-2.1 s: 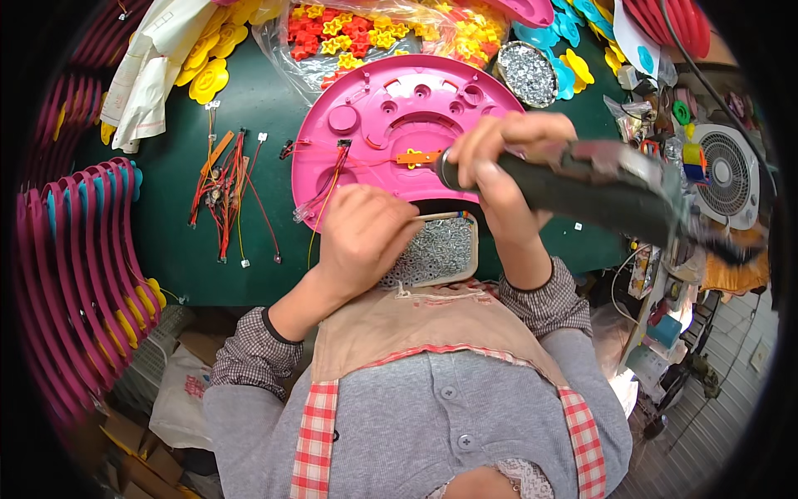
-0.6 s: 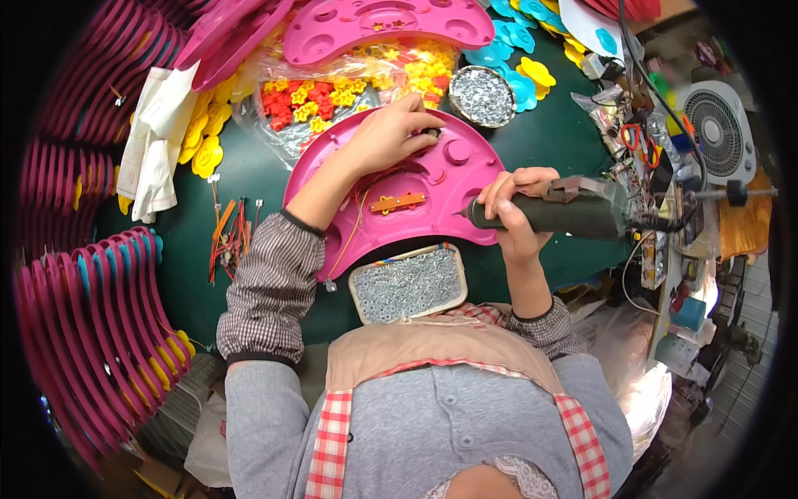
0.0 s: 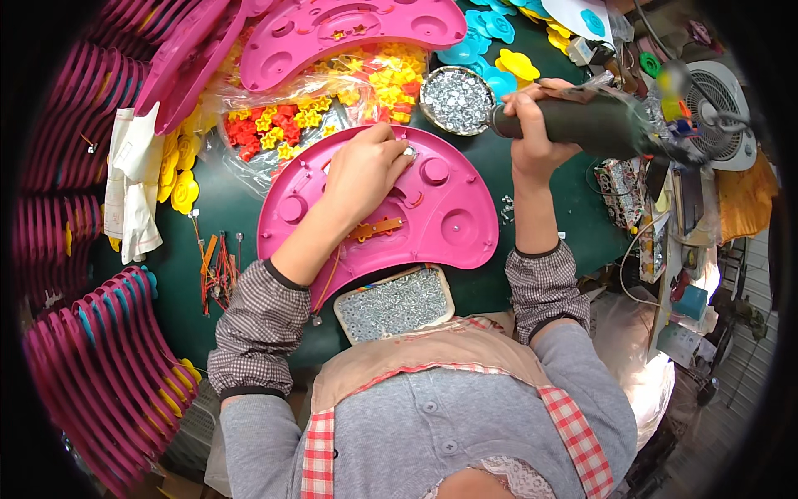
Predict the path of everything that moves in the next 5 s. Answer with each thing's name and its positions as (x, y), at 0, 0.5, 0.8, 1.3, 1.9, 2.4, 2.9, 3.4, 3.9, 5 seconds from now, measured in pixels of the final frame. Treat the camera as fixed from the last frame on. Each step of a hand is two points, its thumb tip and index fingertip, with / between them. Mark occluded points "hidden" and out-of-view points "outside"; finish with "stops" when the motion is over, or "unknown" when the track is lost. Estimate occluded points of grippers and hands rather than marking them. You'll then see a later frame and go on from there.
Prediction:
dark green electric screwdriver: (571, 122) (567, 213) (600, 239) (630, 223) (559, 179) (505, 113) (560, 183) (603, 226) (597, 243) (458, 163)
left hand: (407, 159)/(400, 153) (439, 192)/(433, 180) (436, 193)/(427, 187) (447, 158)/(445, 131) (446, 96)/(436, 94) (412, 165)/(410, 163) (425, 190)/(416, 178) (437, 197)/(418, 183) (436, 205)/(418, 192) (417, 193)/(395, 170)
right hand: (519, 95)/(545, 78) (557, 195)/(593, 147) (572, 214)/(613, 170) (549, 166)/(593, 144) (491, 144)/(522, 119) (447, 114)/(459, 96) (546, 172)/(577, 124) (572, 199)/(609, 153) (586, 218)/(625, 170) (440, 135)/(461, 104)

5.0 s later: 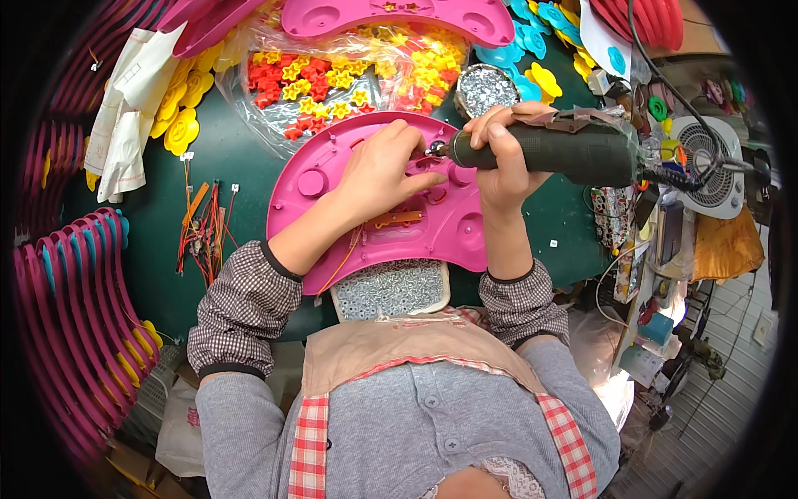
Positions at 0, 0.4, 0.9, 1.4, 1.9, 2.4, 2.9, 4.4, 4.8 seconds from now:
dark green electric screwdriver: (549, 148) (560, 160) (535, 115) (613, 151) (614, 181) stops
left hand: (434, 178)/(417, 151) (441, 182)/(420, 153) (432, 179)/(421, 147) (367, 235)/(356, 232) (369, 223)/(370, 225) (346, 225)/(346, 214) (369, 216)/(362, 211) (357, 172)/(355, 164) (354, 172)/(349, 168)
right hand: (491, 125)/(517, 102) (501, 133)/(532, 106) (462, 114)/(484, 88) (626, 154)/(660, 164) (411, 226)/(410, 204) (449, 154)/(445, 143) (406, 232)/(396, 186) (403, 176)/(392, 159) (386, 201)/(389, 191)

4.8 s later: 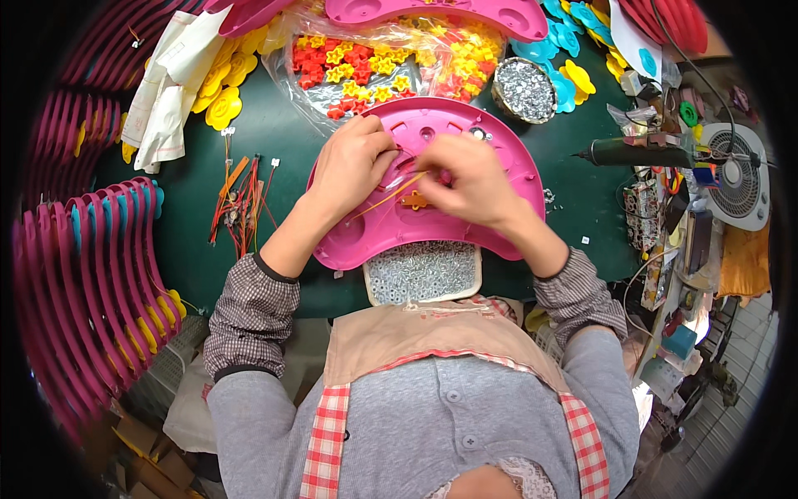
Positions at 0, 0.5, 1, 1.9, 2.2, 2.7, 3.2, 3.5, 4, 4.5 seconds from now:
yellow plastic flower: (223, 109) (223, 109) (223, 109) (223, 109) (223, 109) (223, 109) (223, 109) (223, 109) (226, 103) (235, 120)
yellow plastic flower: (577, 79) (577, 79) (577, 79) (577, 79) (577, 79) (577, 79) (577, 79) (577, 79) (578, 80) (535, 135)
left hand: (392, 154)/(387, 150) (389, 170)/(390, 155) (408, 243)/(387, 235) (360, 254)/(357, 235) (387, 235)/(386, 222) unknown
right hand: (422, 182)/(425, 172) (496, 166)/(498, 159) (463, 153)/(461, 147) (549, 196)/(554, 179) (578, 188)/(578, 174) (552, 161)/(549, 148) (528, 166)/(522, 158) (508, 169)/(504, 161) (577, 103)/(595, 90) (558, 123)/(561, 103)

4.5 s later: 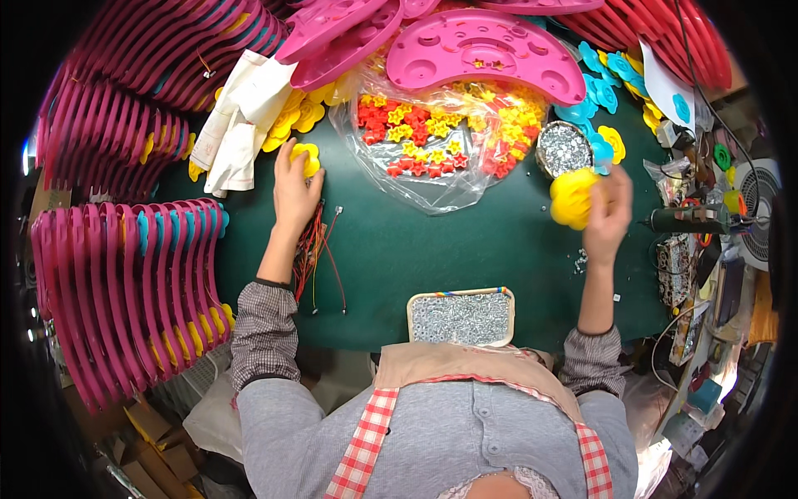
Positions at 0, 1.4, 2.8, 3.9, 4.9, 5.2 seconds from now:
pink crescent plastic panel: (486, 50) (467, 200) (452, 201) (466, 209) stops
left hand: (319, 172)/(306, 153) (362, 221)/(357, 196) (365, 227)/(356, 207) (405, 133)/(402, 124) (444, 239)/(443, 232) (455, 234)/(456, 226)
right hand: (596, 185)/(599, 166) (547, 236)/(567, 201) (535, 242)/(552, 212) (430, 126)/(438, 113) (471, 234)/(469, 224) (451, 313)/(451, 305)

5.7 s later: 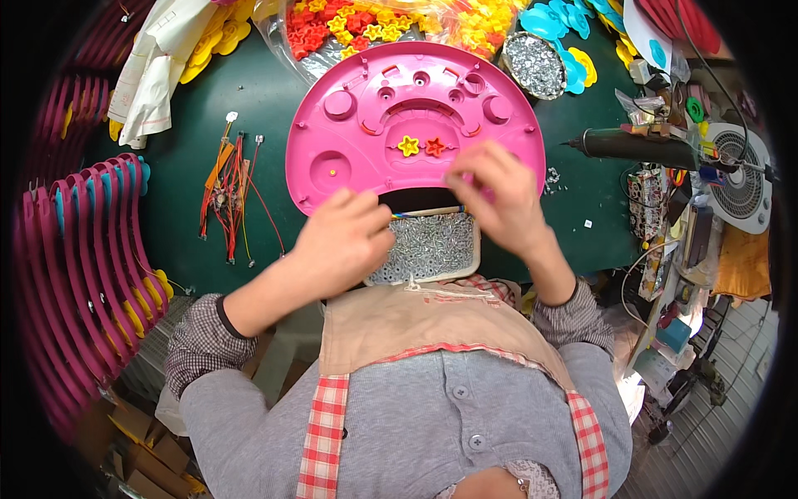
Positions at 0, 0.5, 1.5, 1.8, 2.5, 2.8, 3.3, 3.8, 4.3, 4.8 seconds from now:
dark green electric screwdriver: (636, 147) (636, 147) (633, 151) (648, 191) (662, 244) (659, 232) (660, 229) (678, 249) (634, 209) (608, 195)
left hand: (379, 245)/(374, 240) (394, 263)/(397, 255) (397, 153)/(395, 144) (395, 148)/(392, 139) (406, 143)/(404, 127) (487, 203)/(497, 169) (482, 204)/(477, 193) (485, 214)/(484, 200) (340, 101)/(364, 92) (410, 162)/(435, 172)
right hand: (446, 187)/(450, 179) (446, 150)/(450, 141) (606, 162)/(629, 137) (605, 176)/(627, 147) (630, 220)/(661, 197) (622, 228)/(659, 185) (621, 244)/(664, 195) (622, 258)/(663, 206) (568, 175)/(607, 151) (540, 170)/(572, 150)

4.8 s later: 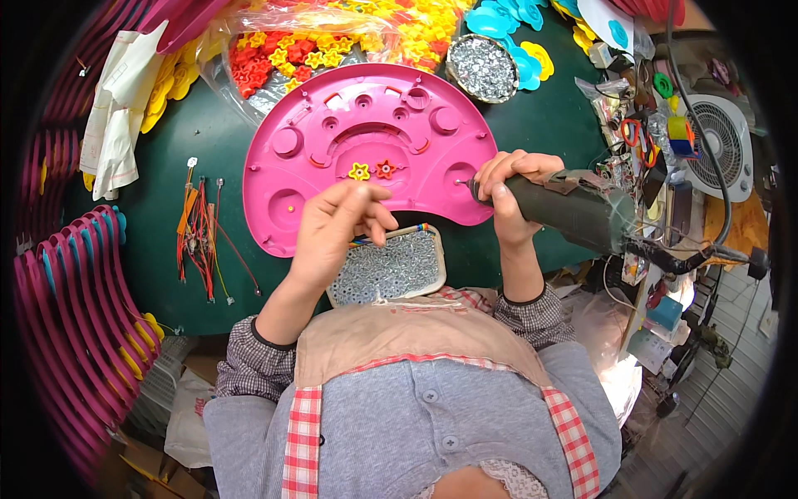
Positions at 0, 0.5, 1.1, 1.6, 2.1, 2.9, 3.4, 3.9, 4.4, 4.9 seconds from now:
dark green electric screwdriver: (559, 206) (543, 274) (468, 248) (351, 180) (320, 157) (504, 285) (495, 288) (509, 228) (531, 230) (556, 238)
orange circuit board with wires: (187, 212) (187, 212) (187, 212) (187, 212) (187, 212) (187, 212) (187, 212) (191, 202) (97, 206) (57, 201)
left hand: (359, 191)/(385, 196) (380, 234)/(378, 190) (369, 236)/(347, 202) (388, 277)/(381, 271) (404, 263)/(401, 255) (369, 258)/(365, 246) (373, 262)/(367, 254) (188, 225)/(180, 220) (76, 197)/(78, 192) unknown
right hand: (492, 180)/(523, 156) (489, 283)/(533, 210) (386, 245)/(415, 173) (285, 204)/(279, 151) (269, 205)/(254, 177) (443, 306)/(465, 235) (423, 301)/(448, 238) (461, 229)/(483, 159) (479, 228)/(506, 162) (509, 231)/(542, 173)

